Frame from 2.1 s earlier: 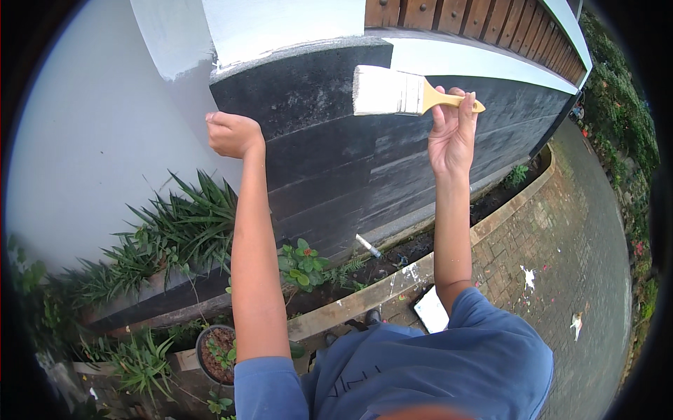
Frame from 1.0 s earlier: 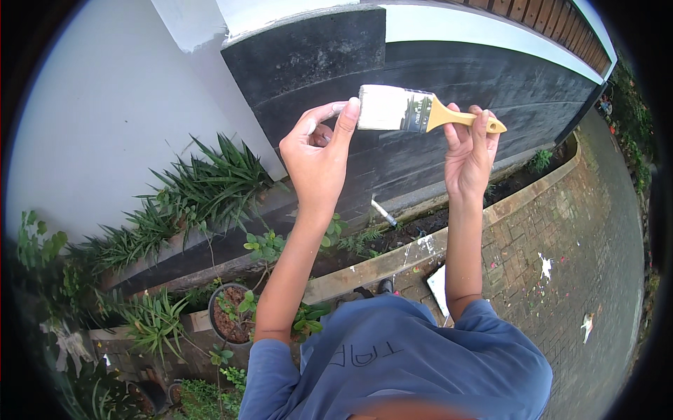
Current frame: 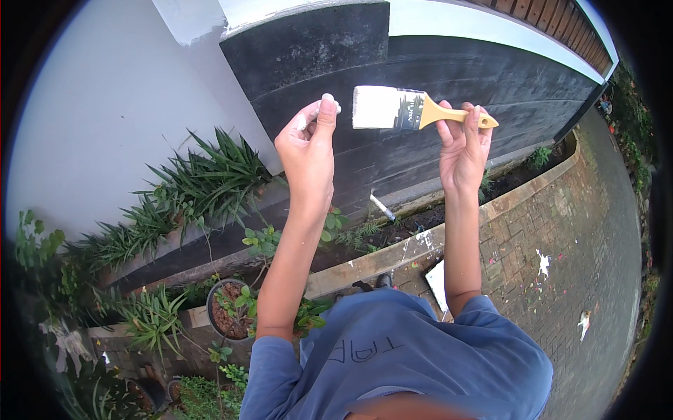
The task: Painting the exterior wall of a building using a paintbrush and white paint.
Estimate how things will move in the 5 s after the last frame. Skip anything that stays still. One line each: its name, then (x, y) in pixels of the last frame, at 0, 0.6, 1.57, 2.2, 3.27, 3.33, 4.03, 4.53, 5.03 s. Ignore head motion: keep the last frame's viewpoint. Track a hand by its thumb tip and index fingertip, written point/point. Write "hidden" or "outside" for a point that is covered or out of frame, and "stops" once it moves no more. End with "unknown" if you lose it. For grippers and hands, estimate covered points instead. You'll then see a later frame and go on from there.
paintbrush with yellow wooden handle: (421, 110) (429, 113) (519, 297) (490, 294) (442, 292) (440, 288) (435, 284) (439, 285) (440, 295)
left hand: (333, 100)/(334, 104) (320, 101)/(332, 107) (478, 201)/(466, 188) (457, 260)/(453, 263) (448, 282)/(445, 281) (450, 285)/(446, 285) (454, 280)/(451, 278) stops
right hand: (477, 113)/(478, 111) (479, 116)/(476, 114) (543, 306)/(549, 310) (501, 307)/(498, 304) (447, 295)/(448, 296) (444, 292)/(446, 293) (437, 288)/(438, 287) (447, 293)/(446, 297) (450, 298)/(444, 301)

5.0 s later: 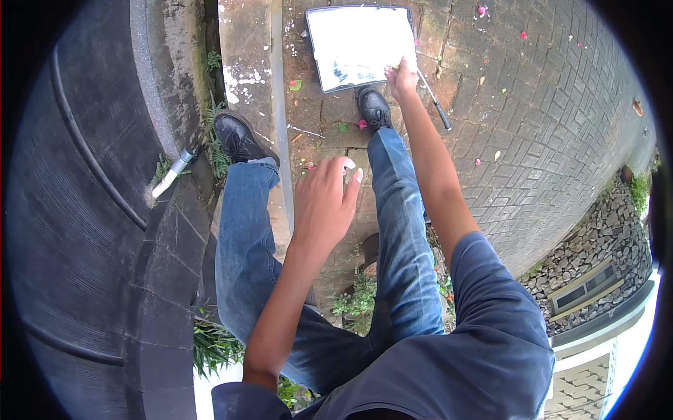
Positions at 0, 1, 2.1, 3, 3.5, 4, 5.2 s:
paintbrush with yellow wooden handle: (383, 65) (370, 73) (386, 61) (362, 61) (355, 69) (365, 56) (393, 46)
left hand: (357, 174)/(346, 167) (345, 180)/(334, 165) (338, 175)/(327, 159) stops
right hand: (403, 56)/(399, 63) (388, 71)/(397, 72) (398, 56)/(398, 60) (369, 61)/(370, 65) (366, 67)/(368, 72) (368, 59)/(372, 61) (390, 52)/(395, 54)

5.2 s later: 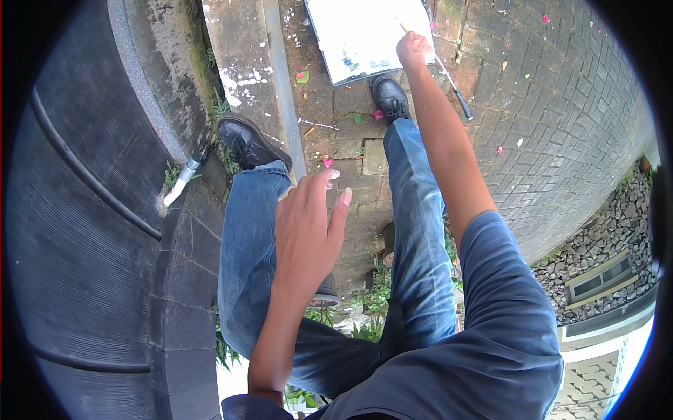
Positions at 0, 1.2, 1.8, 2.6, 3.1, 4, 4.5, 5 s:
paintbrush with yellow wooden handle: (403, 30) (366, 57) (359, 46) (425, 54) (416, 53) (372, 25) (394, 64) (351, 53)
left hand: (345, 196)/(332, 177) (337, 198)/(324, 178) (346, 191)/(332, 172) (341, 189)/(326, 170) (330, 192)/(315, 173) (336, 193)/(321, 173) stops
right hand: (401, 38)/(406, 40) (375, 60)/(379, 59) (364, 46)/(373, 49) (424, 53)/(428, 54) (416, 54)/(423, 55) (379, 28)/(384, 30) (407, 60)/(412, 65) (364, 50)/(366, 49)

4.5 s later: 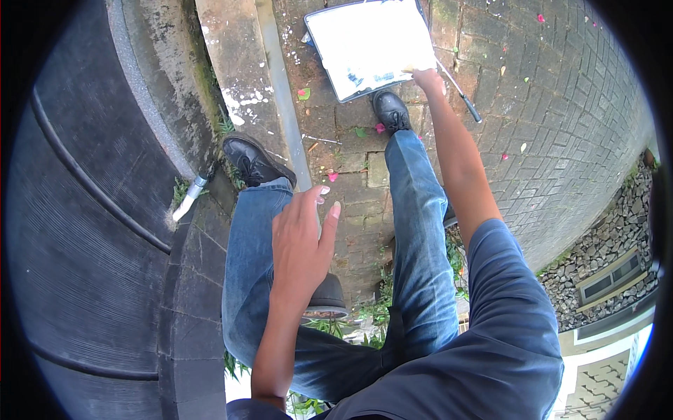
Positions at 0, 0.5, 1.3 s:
paintbrush with yellow wooden handle: (408, 71) (364, 62) (378, 65)
right hand: (421, 67)/(426, 72) (377, 59)/(380, 57) (380, 67)/(384, 67)

